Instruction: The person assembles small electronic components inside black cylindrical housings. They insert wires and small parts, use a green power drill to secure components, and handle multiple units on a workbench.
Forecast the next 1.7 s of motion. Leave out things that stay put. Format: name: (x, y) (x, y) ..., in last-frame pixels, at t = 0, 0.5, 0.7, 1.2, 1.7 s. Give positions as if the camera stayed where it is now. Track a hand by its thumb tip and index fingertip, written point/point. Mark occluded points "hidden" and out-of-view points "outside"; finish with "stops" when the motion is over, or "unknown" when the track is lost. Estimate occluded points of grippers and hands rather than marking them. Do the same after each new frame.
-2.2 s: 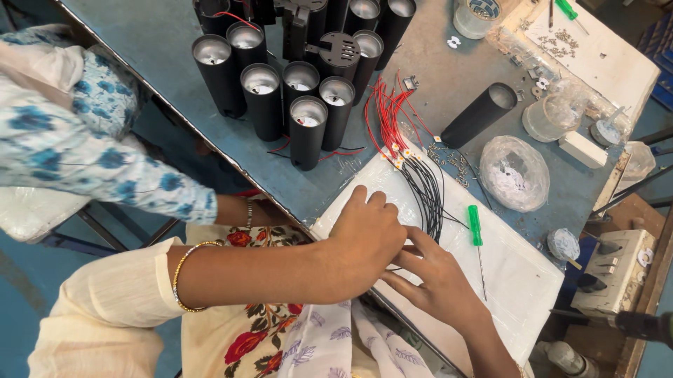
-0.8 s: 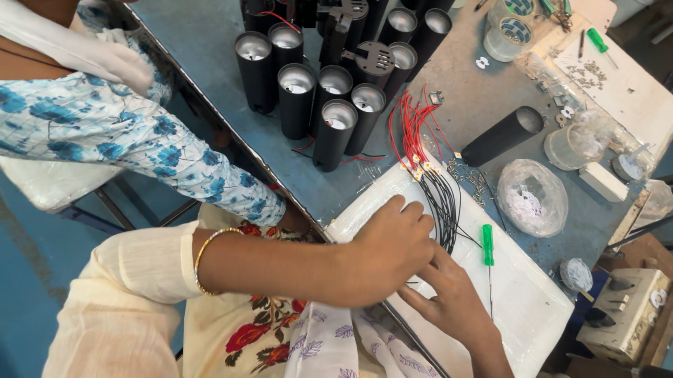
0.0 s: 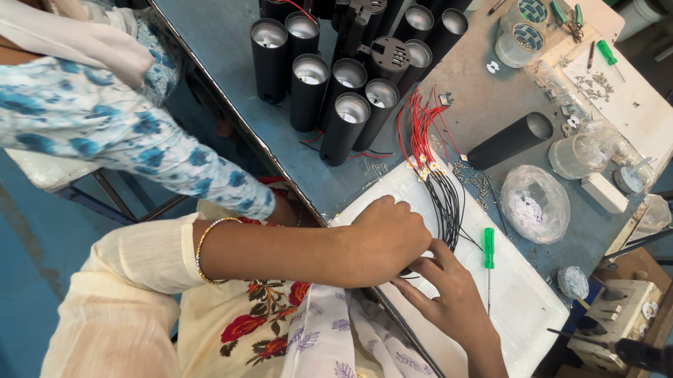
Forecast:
left hand: (392, 266)/(399, 250) (398, 261)/(405, 243) (398, 262)/(408, 245) (383, 277)/(397, 245) (383, 279)/(394, 250)

